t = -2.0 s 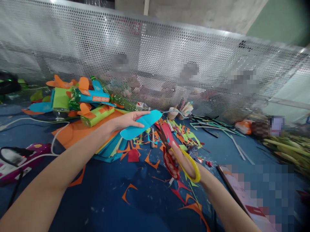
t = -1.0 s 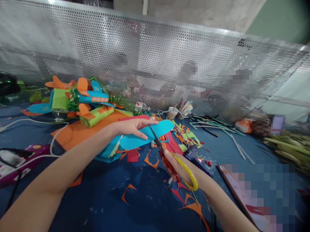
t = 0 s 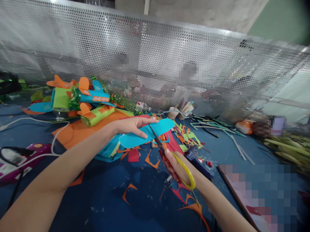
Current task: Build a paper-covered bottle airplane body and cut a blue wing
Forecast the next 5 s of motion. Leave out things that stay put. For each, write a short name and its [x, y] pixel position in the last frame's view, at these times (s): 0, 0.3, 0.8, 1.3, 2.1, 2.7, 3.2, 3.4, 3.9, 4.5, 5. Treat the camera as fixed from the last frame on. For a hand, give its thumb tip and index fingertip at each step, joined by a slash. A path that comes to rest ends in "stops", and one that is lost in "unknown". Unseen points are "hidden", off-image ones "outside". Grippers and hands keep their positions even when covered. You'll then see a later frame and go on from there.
scissors with red and yellow handles: [168, 156] [168, 156] [167, 155] [166, 157] [166, 156] [167, 157] [168, 156] [181, 140] [180, 145] [184, 137] [185, 141]
blue paper wing piece: [147, 133] [147, 133] [146, 134] [145, 135] [147, 136] [146, 135] [145, 134] [145, 133] [150, 144] [156, 146] [157, 146]
left hand: [148, 139]/[161, 121] [147, 139]/[161, 121] [147, 140]/[160, 121] [146, 141]/[160, 123] [148, 143]/[161, 125] [147, 143]/[161, 124] [145, 141]/[158, 121] [147, 140]/[158, 120] [156, 149]/[169, 130] [158, 149]/[167, 122] [166, 146]/[174, 127]
right hand: [164, 149]/[169, 166] [163, 149]/[170, 165] [162, 149]/[169, 165] [163, 152]/[167, 174] [161, 150]/[167, 169] [160, 152]/[170, 167] [162, 154]/[171, 168] [168, 145]/[176, 154] [166, 147]/[170, 147] [175, 143]/[179, 142] [171, 141]/[176, 142]

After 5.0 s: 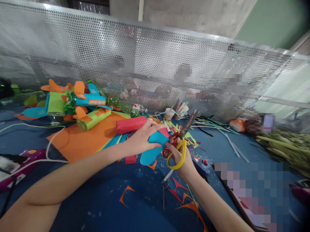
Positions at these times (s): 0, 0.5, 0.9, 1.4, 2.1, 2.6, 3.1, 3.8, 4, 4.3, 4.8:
scissors with red and yellow handles: [179, 140] [180, 142] [183, 142] [181, 142] [181, 142] [181, 142] [174, 145] [163, 151] stops
blue paper wing piece: [153, 147] [154, 146] [155, 148] [152, 148] [152, 147] [154, 141] [143, 127] [145, 131] stops
left hand: [162, 147]/[169, 128] [163, 147]/[165, 126] [160, 142]/[161, 141] [159, 141]/[157, 143] [158, 140]/[157, 143] [159, 138]/[159, 140] [149, 124]/[149, 125] [150, 128]/[151, 130] stops

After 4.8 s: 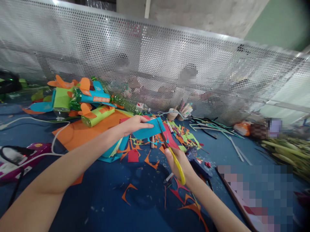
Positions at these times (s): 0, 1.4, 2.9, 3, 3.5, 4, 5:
scissors with red and yellow handles: [169, 150] [168, 152] [169, 143] [166, 141] stops
blue paper wing piece: [149, 130] [148, 135] [152, 148] [152, 148] [170, 151] [156, 169] [152, 167]
left hand: [154, 126]/[155, 129] [155, 132]/[154, 135] [160, 146]/[158, 144] [161, 145]/[159, 143] [147, 138]/[153, 138] [142, 134]/[151, 131] [153, 136]/[154, 136]
right hand: [163, 148]/[171, 160] [161, 149]/[164, 160] [165, 145]/[167, 143] [161, 148]/[163, 147] [172, 141]/[170, 139] [155, 160]/[151, 153] [154, 156]/[150, 151]

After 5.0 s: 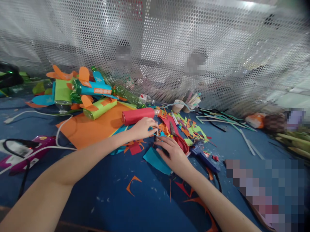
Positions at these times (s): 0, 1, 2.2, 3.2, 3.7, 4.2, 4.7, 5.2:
scissors with red and yellow handles: [175, 136] [189, 129] [179, 132] [180, 129] stops
red paper strip: hidden hidden [154, 115] [171, 135] [171, 137] [170, 136] [166, 139] [164, 143]
left hand: [157, 129]/[159, 129] [171, 131]/[179, 130] [161, 112]/[161, 111] [172, 135]/[174, 126] [170, 137]/[170, 138] [167, 138]/[169, 137] [162, 139]/[162, 139] [159, 140]/[160, 140]
right hand: [159, 149]/[154, 144] [183, 133]/[192, 126] [169, 141]/[177, 131] unknown

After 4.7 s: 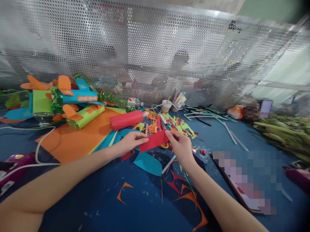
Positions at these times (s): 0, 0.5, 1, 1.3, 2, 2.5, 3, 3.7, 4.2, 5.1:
scissors with red and yellow handles: [163, 140] [163, 140] [163, 140] [163, 140] [163, 140] [163, 140] [164, 134] [163, 136] [164, 134] [170, 133]
red paper strip: [154, 140] [153, 145] [154, 144] [150, 148] [150, 142] [149, 139] [148, 137] [149, 135] [154, 137] [160, 151]
left hand: [150, 141]/[151, 141] [148, 142]/[149, 143] [148, 142]/[149, 142] [149, 143]/[150, 144] [149, 143]/[150, 143] [147, 139]/[147, 139] [146, 137]/[146, 137] [147, 136]/[148, 135] [149, 136]/[152, 135] [152, 145]/[154, 146]
right hand: [166, 132]/[163, 134] [163, 135]/[162, 138] [164, 134]/[164, 139] [161, 136]/[164, 144] [163, 134]/[163, 140] [164, 137]/[162, 138] [158, 145]/[160, 140] [161, 137]/[161, 139] [156, 142]/[162, 137] [161, 137]/[163, 134]

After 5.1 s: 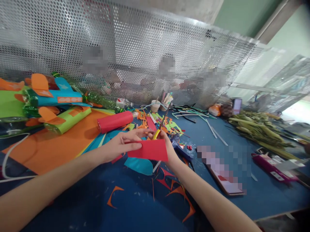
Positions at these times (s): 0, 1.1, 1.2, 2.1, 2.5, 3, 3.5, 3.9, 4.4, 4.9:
scissors with red and yellow handles: [158, 131] [154, 135] [152, 135] [115, 154] [118, 155] [114, 158] [111, 157] [109, 158] [119, 157] [114, 159]
red paper strip: [149, 150] [126, 147] [126, 143] [118, 125] [119, 131] [116, 136] [114, 139] stops
left hand: [142, 145]/[144, 145] [137, 140]/[139, 142] [135, 135]/[137, 136] [123, 117]/[125, 119] [123, 127]/[126, 128] [128, 130]/[128, 132] stops
right hand: [150, 136]/[152, 134] [145, 139]/[154, 139] [148, 135]/[153, 140] [150, 136]/[145, 159] [152, 138]/[145, 163] [150, 140]/[144, 166] [149, 140]/[143, 166] [151, 139]/[144, 165] stops

